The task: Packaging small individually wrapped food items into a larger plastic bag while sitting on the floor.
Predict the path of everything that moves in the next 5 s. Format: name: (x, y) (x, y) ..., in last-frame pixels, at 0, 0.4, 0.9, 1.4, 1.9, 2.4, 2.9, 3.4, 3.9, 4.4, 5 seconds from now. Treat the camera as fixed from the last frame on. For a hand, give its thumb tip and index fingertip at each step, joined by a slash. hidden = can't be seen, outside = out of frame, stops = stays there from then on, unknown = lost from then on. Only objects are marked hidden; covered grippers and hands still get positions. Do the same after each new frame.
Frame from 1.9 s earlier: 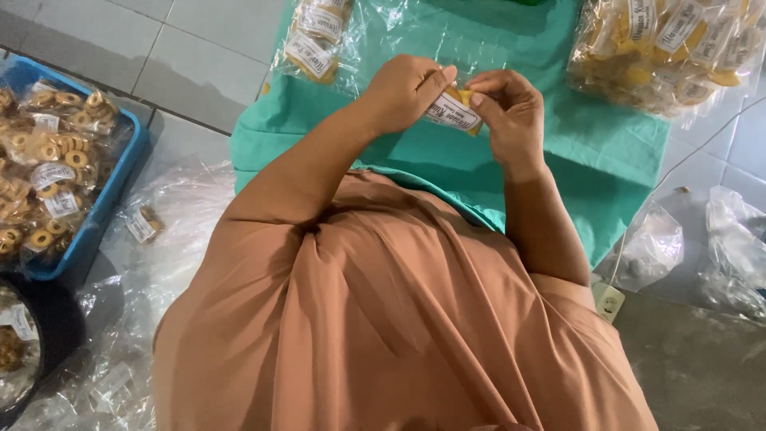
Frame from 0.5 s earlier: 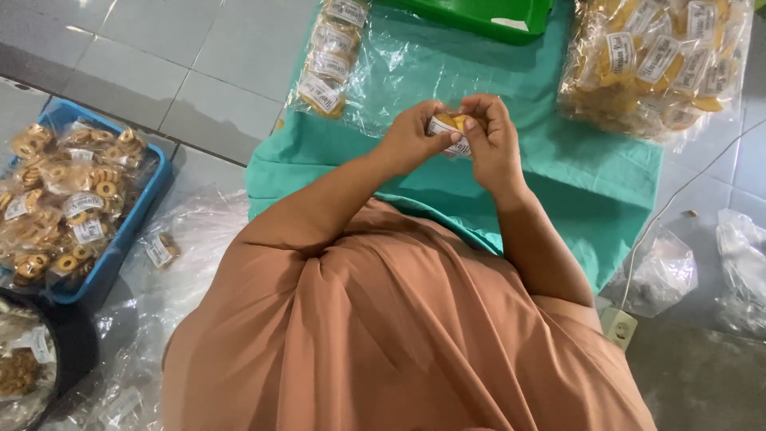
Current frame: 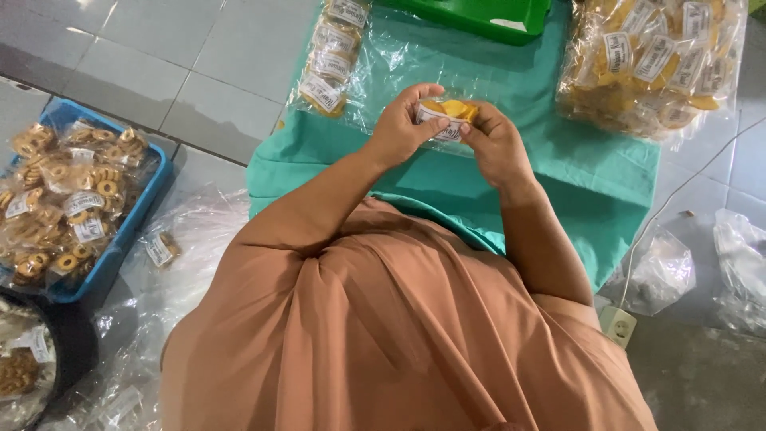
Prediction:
labelled packet of yellow snack: (446, 117) (475, 109) (511, 90) (515, 91) (515, 96) (526, 96) (506, 115) (439, 87) (413, 62) (392, 46) (389, 56)
large clear plastic bag: (405, 72) (405, 72) (400, 72) (404, 80) (403, 83) (399, 84) (396, 89) (368, 82) (370, 74) (363, 69) (374, 84)
left hand: (441, 125)/(439, 91) (453, 124)/(457, 100) (469, 156)/(471, 124) (485, 179)/(488, 150) (476, 192)/(476, 168) (483, 168)/(475, 133) (476, 147)/(472, 113) (482, 155)/(477, 113) (483, 162)/(483, 117) (481, 172)/(486, 129) (414, 106)/(402, 70)
right hand: (463, 130)/(457, 107) (498, 116)/(493, 96) (544, 100)/(541, 85) (543, 101)/(544, 85) (543, 103)/(545, 86) (553, 103)/(556, 88) (528, 120)/(534, 96) (477, 97)/(476, 77) (452, 78)/(445, 57) (426, 63)/(438, 43) (428, 88)/(437, 76)

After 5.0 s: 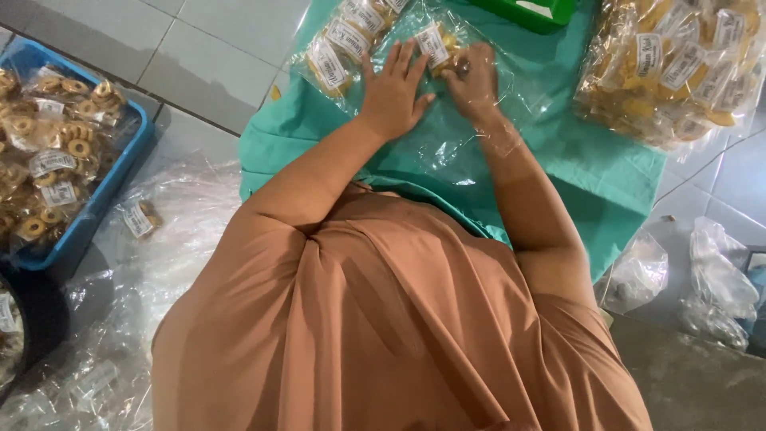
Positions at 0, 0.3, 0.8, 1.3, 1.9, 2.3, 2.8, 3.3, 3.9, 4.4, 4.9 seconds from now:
labelled packet of yellow snack: (437, 47) (431, 37) (425, 20) (421, 18) (422, 13) (423, 8) outside stops
large clear plastic bag: (419, 78) (421, 81) (420, 77) (414, 76) (413, 71) (414, 69) (416, 71) (420, 71) (422, 62) stops
left hand: (432, 93)/(424, 52) (432, 99)/(423, 60) (432, 104)/(426, 73) (436, 104)/(424, 78) (433, 81)/(422, 52) (431, 84)/(422, 53) (435, 89)/(434, 43) (437, 92)/(433, 49) (434, 64)/(417, 17) (431, 67)/(420, 16) (436, 70)/(418, 27)
right hand: (446, 74)/(458, 63) (455, 81)/(448, 67) (444, 76)/(435, 48) (443, 76)/(436, 44) (440, 78)/(434, 50) (441, 74)/(431, 46) (443, 78)/(439, 52) (479, 120)/(475, 96) (544, 94)/(537, 80) (403, 29)/outside (473, 43)/(479, 24)

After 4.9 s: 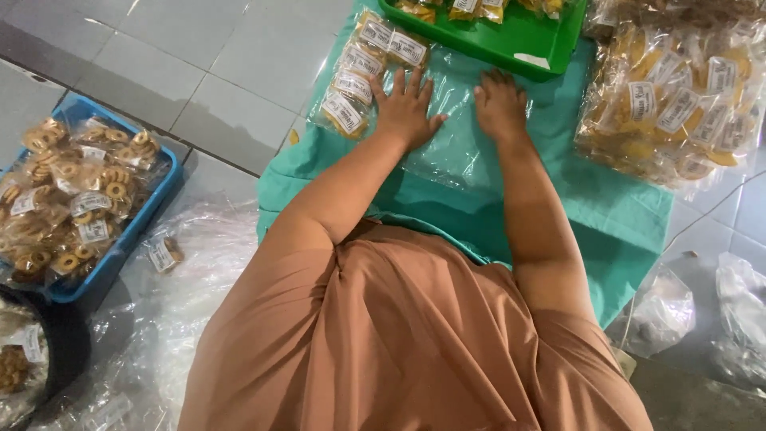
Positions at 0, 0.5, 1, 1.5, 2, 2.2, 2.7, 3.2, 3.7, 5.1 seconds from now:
labelled packet of yellow snack: hidden hidden hidden hidden hidden hidden hidden outside (377, 90) (449, 157)
left hand: (444, 114)/(427, 79) (444, 106)/(424, 68) (391, 68)/(384, 47) (335, 55)/(355, 43) (330, 52)/(356, 41) (306, 41)/(332, 33) outside outside (343, 63)/(361, 44) (455, 141)/(459, 135)
right hand: (478, 90)/(483, 73) (491, 99)/(501, 77) (492, 98)/(501, 77) (491, 98)/(500, 77) (492, 96)/(502, 75) (491, 98)/(501, 75) (489, 102)/(499, 79) (490, 102)/(498, 82) (492, 98)/(502, 79) (468, 149)/(470, 142)

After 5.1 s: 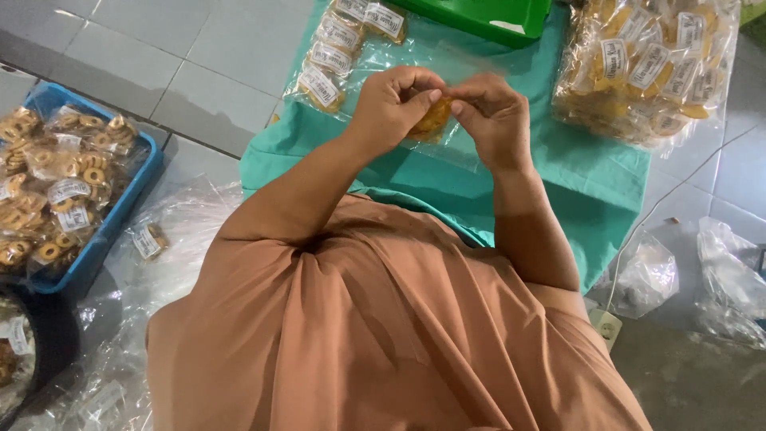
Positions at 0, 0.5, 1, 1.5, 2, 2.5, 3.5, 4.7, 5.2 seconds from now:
labelled packet of yellow snack: (431, 116) (435, 127) (432, 140) (430, 136) (437, 139) (454, 119) (468, 111) (460, 97) (461, 111)
left hand: (436, 98)/(440, 91) (437, 111)/(446, 104) (430, 109)/(449, 99) (416, 115)/(446, 100) (428, 92)/(424, 96) (445, 120)/(448, 94) (453, 110)/(457, 92) (450, 114)/(448, 99) (455, 132)/(450, 96)
right hand: (450, 107)/(452, 99) (457, 115)/(460, 105) (462, 123)/(464, 110) (463, 111)/(456, 113) (451, 130)/(454, 95) (460, 136)/(456, 130) (472, 123)/(498, 75) (460, 115)/(469, 92) (470, 123)/(472, 98)

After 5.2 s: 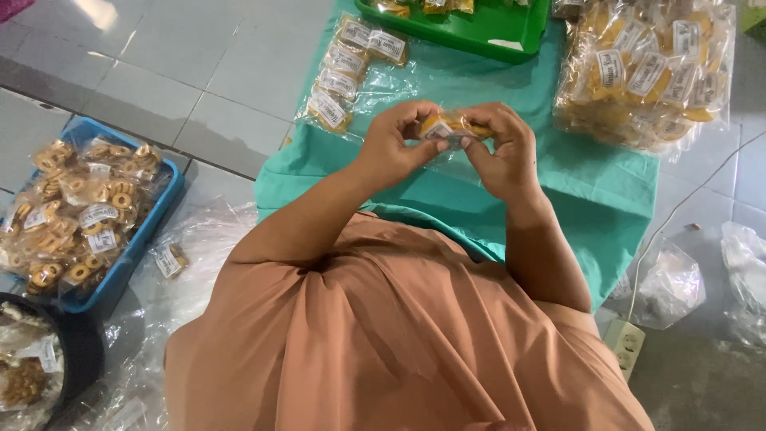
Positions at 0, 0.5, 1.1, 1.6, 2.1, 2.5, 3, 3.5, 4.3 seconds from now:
large clear plastic bag: (407, 98) (407, 98) (401, 93) (397, 96) (390, 99) (394, 98) (395, 97) (394, 97) (406, 106)
labelled packet of yellow snack: (452, 127) (458, 123) (574, 86) (571, 81) (488, 99) (449, 87) (403, 85) (372, 73) (366, 71)
left hand: (448, 147)/(441, 114) (450, 132)/(446, 108) (488, 167)/(495, 128) (483, 158)/(481, 124) (468, 154)/(468, 115) (469, 158)/(470, 118) (473, 161)/(475, 118) (474, 173)/(480, 130) (400, 122)/(391, 93)
right hand: (462, 138)/(461, 114) (480, 128)/(483, 104) (602, 105)/(616, 83) (596, 104)/(609, 78) (506, 106)/(506, 96) (476, 95)/(476, 87) (439, 90)/(439, 81) (411, 91)/(410, 80) (404, 94)/(401, 89)

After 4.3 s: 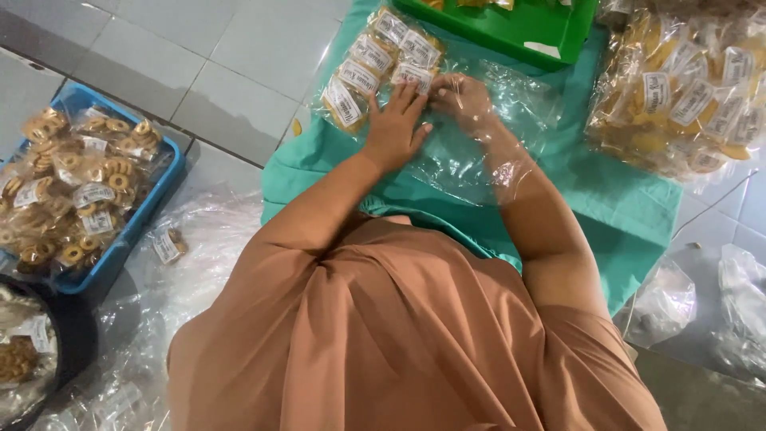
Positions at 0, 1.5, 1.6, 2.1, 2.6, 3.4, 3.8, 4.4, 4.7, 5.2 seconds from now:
large clear plastic bag: (437, 108) (434, 106) (433, 105) (428, 105) (427, 107) (420, 97) (421, 104) stops
labelled packet of yellow snack: (412, 79) (405, 75) (405, 74) (397, 76) stops
left hand: (430, 126)/(424, 94) (431, 132)/(427, 97) (431, 131)/(429, 100) (433, 136)/(425, 113) (432, 134)/(424, 111) (445, 139)/(436, 108) (442, 130)/(435, 103) (437, 139)/(429, 102) stops
right hand: (436, 95)/(434, 90) (434, 93)/(420, 86) (440, 95)/(423, 85) (453, 115)/(449, 88) (487, 130)/(492, 100) (511, 96)/(506, 69) (446, 109)/(450, 78) (481, 89)/(489, 75) (478, 90)/(496, 68) (451, 124)/(461, 98)

